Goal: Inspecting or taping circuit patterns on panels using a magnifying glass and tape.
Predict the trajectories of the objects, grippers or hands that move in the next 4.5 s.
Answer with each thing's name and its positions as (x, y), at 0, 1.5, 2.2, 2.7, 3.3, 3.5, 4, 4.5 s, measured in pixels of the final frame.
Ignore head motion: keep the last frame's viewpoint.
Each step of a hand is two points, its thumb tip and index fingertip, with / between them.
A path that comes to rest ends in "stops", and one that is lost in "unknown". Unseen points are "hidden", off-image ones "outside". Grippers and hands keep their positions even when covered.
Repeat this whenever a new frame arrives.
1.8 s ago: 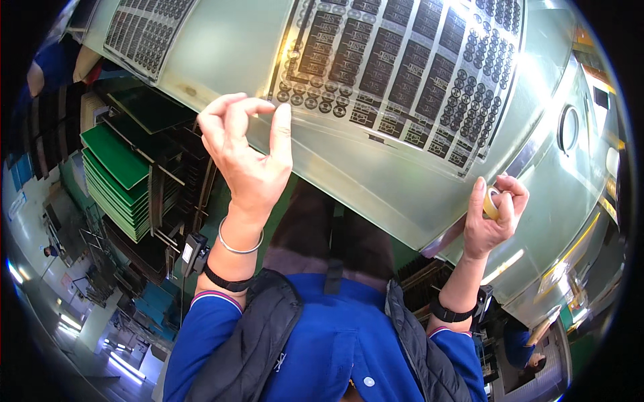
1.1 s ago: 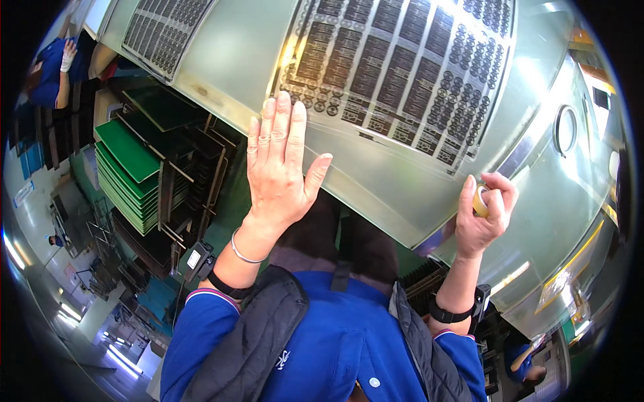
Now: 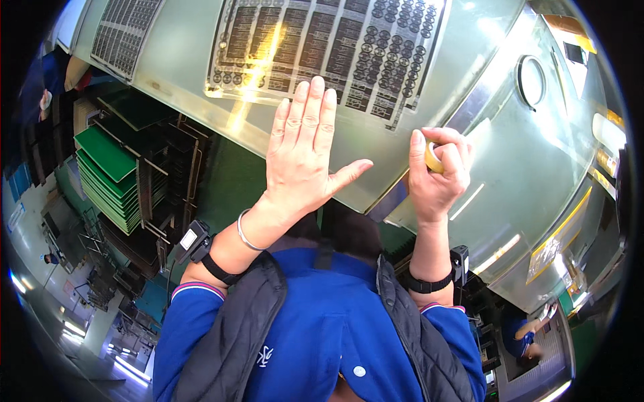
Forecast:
small yellowish clear tape roll: (434, 157) (413, 163) (504, 163) (456, 104) (413, 87) (419, 91) (361, 113) (315, 105)
transparent film with black circuit patterns: (330, 18) (330, 18) (330, 18) outside outside outside (329, 12) (329, 12)
left hand: (364, 163)/(328, 91) (388, 119)/(374, 123) (352, 101)/(344, 102) (284, 55)/(249, 40) (247, 35)/(226, 22) (304, 86)/(295, 50) (333, 171)/(318, 65) (276, 167)/(268, 72)
right hand: (415, 136)/(431, 159) (408, 150)/(420, 168) (485, 154)/(488, 159) (436, 114)/(444, 96) (402, 99)/(405, 92) (404, 103)/(409, 87) (362, 136)/(357, 128) (300, 142)/(302, 117)

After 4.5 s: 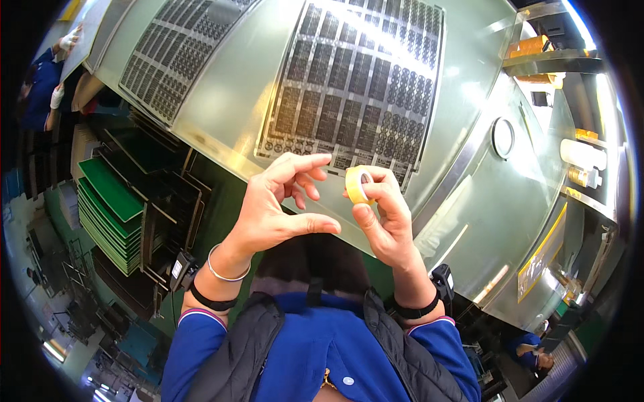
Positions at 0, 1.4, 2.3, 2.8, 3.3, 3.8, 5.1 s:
small yellowish clear tape roll: (359, 185) (363, 201) (452, 194) (445, 192) (446, 192) (438, 190) (443, 189)
left hand: (336, 230)/(326, 158) (350, 196)/(353, 191) (284, 145)/(279, 144) (275, 144)/(271, 140) (279, 143)/(275, 141) (278, 143)/(272, 137) (417, 230)/(422, 191)
right hand: (348, 212)/(351, 193) (349, 224)/(362, 214) (438, 182)/(446, 195) (429, 181)/(441, 191) (429, 181)/(442, 192) (428, 178)/(438, 193) (425, 184)/(442, 193)

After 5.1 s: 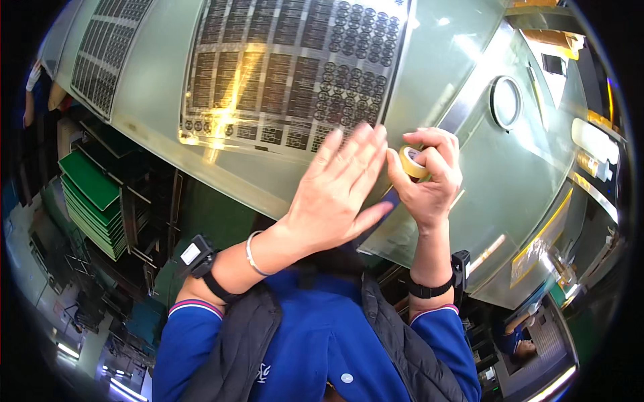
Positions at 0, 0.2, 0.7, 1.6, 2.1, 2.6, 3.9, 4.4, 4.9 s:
small yellowish clear tape roll: (414, 162) (412, 162) (413, 162) (392, 175) (395, 210) (508, 195) (508, 189) stops
thin black tape roll with white core: (505, 103) (505, 103) (505, 103) (505, 103) (505, 103) (505, 103) (303, 182) (289, 205) (296, 201)
left hand: (383, 211)/(388, 161) (367, 285)/(384, 268) (384, 212)/(388, 183) (374, 131)/(358, 129) (371, 132)/(358, 131) (397, 209)/(397, 152) (267, 201)/(269, 188) (251, 209)/(248, 169) (249, 222)/(249, 198)
right hand: (394, 152)/(416, 166) (394, 155)/(418, 170) (395, 153)/(419, 170) (390, 163)/(403, 178) (403, 203)/(418, 212) (507, 185)/(525, 188) (347, 224)/(354, 189) (305, 237)/(287, 232) (269, 244)/(278, 234)

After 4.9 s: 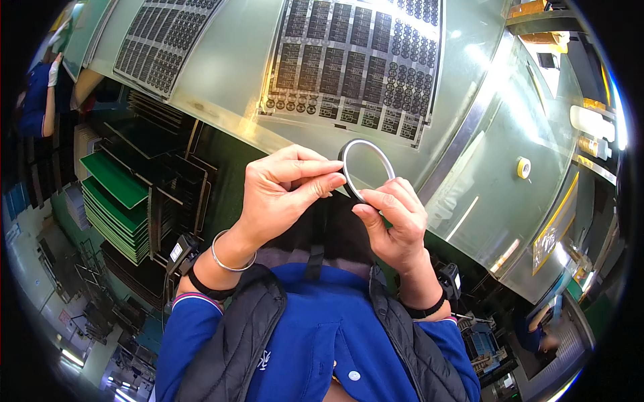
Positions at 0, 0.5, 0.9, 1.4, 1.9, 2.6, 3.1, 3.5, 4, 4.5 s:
thin black tape roll with white core: (368, 172) (379, 176) (475, 166) (473, 167) (464, 166) (464, 168) (465, 168) (457, 163) (464, 166) (456, 165)
left hand: (337, 183)/(340, 160) (337, 164)/(335, 165) (260, 123)/(256, 122) (267, 120)/(260, 118) (256, 120)/(251, 119) (260, 120)/(254, 117) (263, 120)/(257, 118) (259, 119)/(250, 115) (300, 149)/(279, 109) (411, 188)/(409, 137)
right hand: (352, 206)/(361, 195) (353, 201)/(369, 198) (449, 164)/(460, 178) (447, 159)/(453, 174) (436, 162)/(444, 174) (437, 162)/(445, 177) (437, 162)/(443, 174) (432, 157)/(437, 167) (437, 161)/(438, 166) (439, 164)/(449, 173)

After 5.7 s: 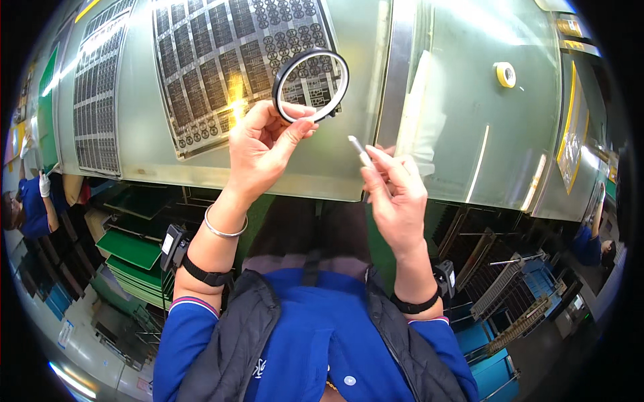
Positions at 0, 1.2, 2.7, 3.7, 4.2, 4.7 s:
thin black tape roll with white core: (311, 85) (309, 84) (295, 98) (273, 131) (282, 132) (293, 128)
slim white craft knife: (366, 161) (348, 146) (448, 36) (442, 35) stops
left hand: (304, 123)/(302, 113) (301, 122)/(298, 111) (262, 119)/(262, 90) (254, 156)/(227, 115) (242, 151)/(249, 130) (249, 152)/(243, 140)
right hand: (369, 169)/(372, 151) (357, 153)/(358, 140) (439, 46)/(452, 40) (308, 146)/(308, 146) (302, 178)/(304, 164) (306, 183)/(307, 168)

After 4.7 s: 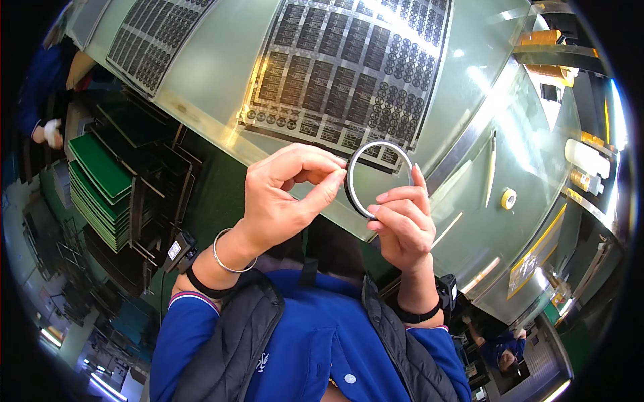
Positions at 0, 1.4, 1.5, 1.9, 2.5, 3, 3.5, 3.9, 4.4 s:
thin black tape roll with white core: (380, 180) (380, 175) (379, 177) (379, 181) (467, 178) (467, 175) (464, 175) (468, 176) (463, 173)
left hand: (336, 176)/(338, 165) (337, 172)/(335, 150) (335, 172)/(339, 154) (339, 172)/(342, 171) (249, 117)/(245, 115) (265, 113)/(258, 112) (252, 111)/(246, 109) (256, 111)/(250, 110) (247, 110)/(241, 109)
right hand: (360, 222)/(369, 212) (357, 217)/(368, 207) (357, 217)/(367, 208) (358, 223)/(370, 211) (450, 177)/(463, 194) (447, 170)/(456, 187) (438, 170)/(447, 186) (440, 166)/(449, 186) (436, 165)/(443, 181)

